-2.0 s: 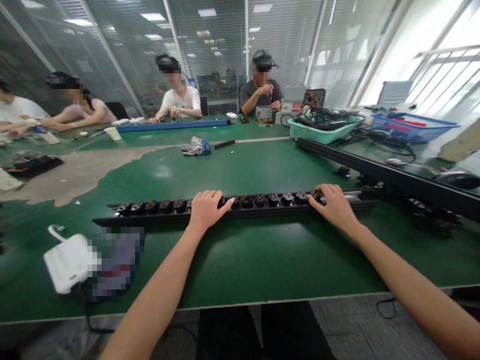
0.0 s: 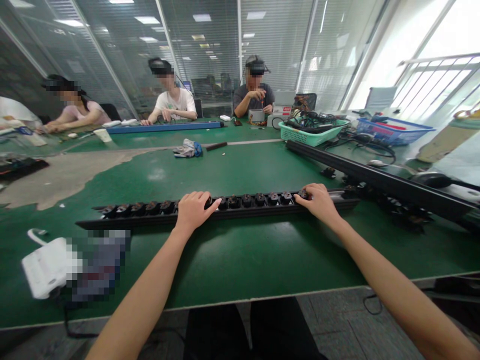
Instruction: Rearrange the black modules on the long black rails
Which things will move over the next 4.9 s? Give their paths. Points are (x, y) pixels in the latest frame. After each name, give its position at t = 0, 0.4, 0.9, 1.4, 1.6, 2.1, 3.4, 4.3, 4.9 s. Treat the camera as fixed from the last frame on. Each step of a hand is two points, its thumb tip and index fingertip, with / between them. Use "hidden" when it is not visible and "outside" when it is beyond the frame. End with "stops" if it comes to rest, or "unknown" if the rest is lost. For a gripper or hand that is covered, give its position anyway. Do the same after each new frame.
black socket module: (305, 194) (306, 194) (307, 194) (308, 194) (309, 194) (311, 194) (313, 194) (317, 193) (318, 193)
right hand: (295, 196)/(307, 200) (297, 195)/(306, 200) (297, 196)/(305, 199) (299, 195)/(305, 197) (301, 195)/(306, 197) (302, 195)/(311, 200) (305, 195)/(313, 200) stops

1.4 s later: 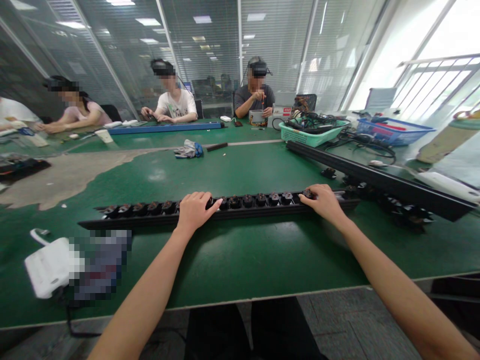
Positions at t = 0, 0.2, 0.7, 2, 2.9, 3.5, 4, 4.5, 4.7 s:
black socket module: (308, 194) (309, 194) (311, 194) (314, 194) (318, 194) (318, 194) (322, 194) stops
right hand: (300, 196)/(305, 198) (301, 195)/(306, 197) (303, 196)/(311, 200) (305, 195)/(314, 200) (308, 195)/(316, 198) (309, 196)/(316, 198) (312, 195)/(320, 199) stops

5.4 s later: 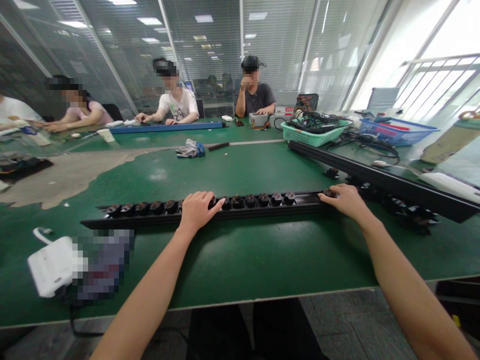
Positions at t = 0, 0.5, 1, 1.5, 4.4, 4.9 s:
black socket module: (329, 193) (331, 193) (333, 193) (335, 193) (349, 193) (349, 193)

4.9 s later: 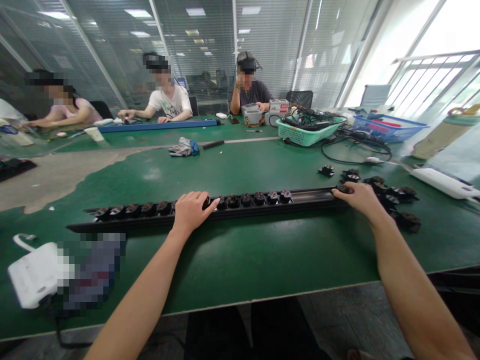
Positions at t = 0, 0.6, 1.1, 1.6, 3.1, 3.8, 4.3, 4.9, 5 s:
black socket module: (343, 190) (347, 189) (349, 188) (352, 188) (369, 191) hidden hidden hidden hidden
right hand: (333, 191)/(344, 195) (335, 191)/(344, 193) (337, 191)/(346, 191) (340, 190)/(352, 190) (363, 192)/(376, 192) (281, 193)/(284, 194) stops

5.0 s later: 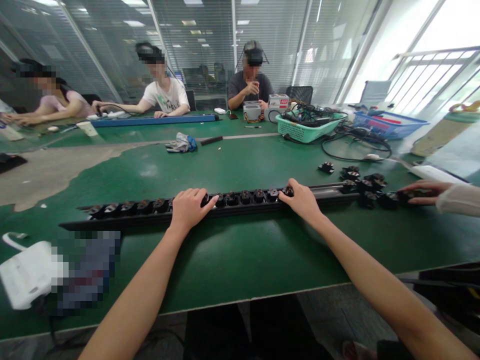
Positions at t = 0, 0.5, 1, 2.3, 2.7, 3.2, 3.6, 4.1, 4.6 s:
black socket module: (287, 192) (290, 191) (293, 191) (295, 190) (296, 191) (297, 190) (298, 190) stops
right hand: (280, 192)/(287, 192) (283, 192)/(291, 192) (285, 192)/(294, 192) (287, 192)/(297, 192) (288, 192)/(298, 192) (289, 192)/(299, 191) (291, 191)/(301, 191) stops

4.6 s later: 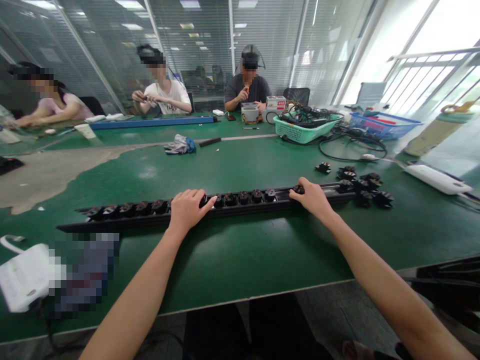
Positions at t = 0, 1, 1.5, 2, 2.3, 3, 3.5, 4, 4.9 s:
black socket module: (299, 189) (299, 189) (300, 189) (300, 189) (303, 189) (303, 189) (306, 188) (309, 187) (311, 187)
right hand: (291, 191)/(300, 191) (291, 191)/(301, 191) (292, 191)/(300, 191) (292, 190)/(300, 192) (296, 190)/(303, 191) (295, 191)/(302, 190) (297, 190)/(306, 190) (301, 190)/(309, 189) (304, 189)/(311, 189)

